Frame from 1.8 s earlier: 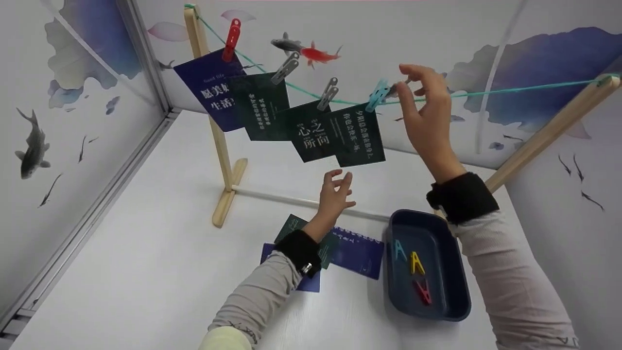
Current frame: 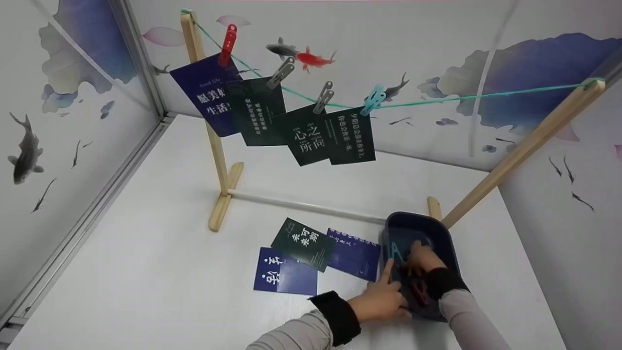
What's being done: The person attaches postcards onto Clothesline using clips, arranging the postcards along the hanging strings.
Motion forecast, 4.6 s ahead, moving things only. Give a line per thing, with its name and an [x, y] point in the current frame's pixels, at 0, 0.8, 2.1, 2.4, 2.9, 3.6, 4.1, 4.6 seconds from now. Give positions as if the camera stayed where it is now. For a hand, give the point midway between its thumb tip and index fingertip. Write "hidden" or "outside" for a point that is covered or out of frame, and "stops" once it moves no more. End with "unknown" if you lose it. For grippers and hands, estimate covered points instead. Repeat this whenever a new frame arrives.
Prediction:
green postcard reading 未来可期: [302, 244] [302, 244] [311, 241] [315, 237] [343, 232] [395, 165] [396, 146] [400, 144]
yellow clip: hidden hidden [367, 236] [355, 242] [378, 220] [417, 100] [420, 93] [418, 99]
left hand: [412, 313] [401, 281] [300, 227] [314, 218] [335, 216] [373, 148] [377, 132] [381, 127]
right hand: [414, 257] [414, 256] [371, 226] [357, 239] [379, 209] [425, 96] [428, 82] [422, 87]

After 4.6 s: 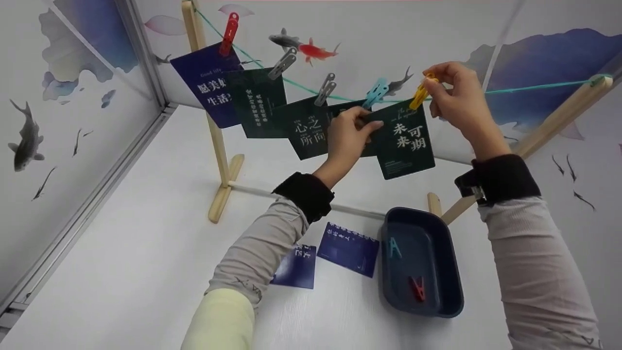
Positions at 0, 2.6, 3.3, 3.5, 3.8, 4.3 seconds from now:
left hand: [382, 122] [407, 312] [413, 276] [384, 249] [332, 230] [300, 255]
right hand: [426, 81] [410, 279] unknown

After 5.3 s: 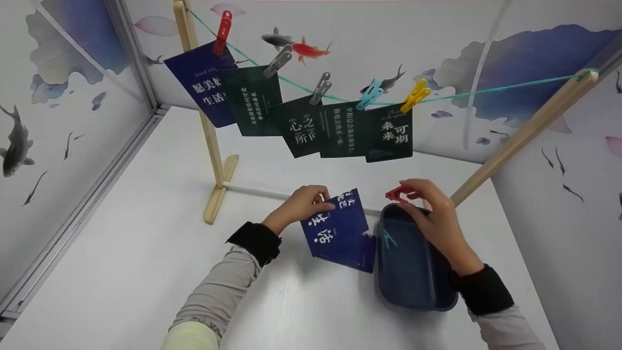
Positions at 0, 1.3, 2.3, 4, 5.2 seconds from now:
blue postcard with large 生活 lettering: [334, 224] [434, 138] [448, 134] [440, 131] [440, 131]
red clip: [398, 193] [485, 75] [482, 86] [482, 94] [482, 94]
light blue clip: [388, 239] [388, 239] [388, 239] hidden [408, 258]
left hand: [336, 208] [413, 142] [424, 141] [395, 310] [346, 242]
right hand: [404, 193] [491, 69] [488, 77] [397, 235] [410, 254]

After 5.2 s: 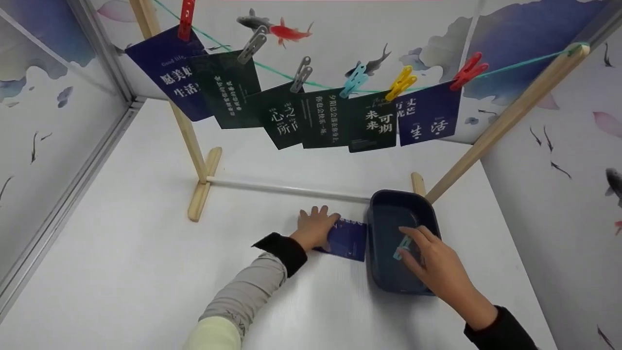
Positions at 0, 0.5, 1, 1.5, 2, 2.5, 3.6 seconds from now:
blue postcard with text along its edge: [342, 238] [347, 233] [331, 221] [324, 202] [419, 183] [489, 125] [495, 118]
light blue clip: [402, 247] [400, 247] [408, 242] [435, 195] [482, 132] [537, 50] [529, 67]
left hand: [338, 234] [330, 230] [313, 221] [316, 188] [386, 164] [457, 116] [471, 104]
right hand: [403, 242] [404, 243] [415, 234] [441, 191] [495, 125] [554, 39] [542, 51]

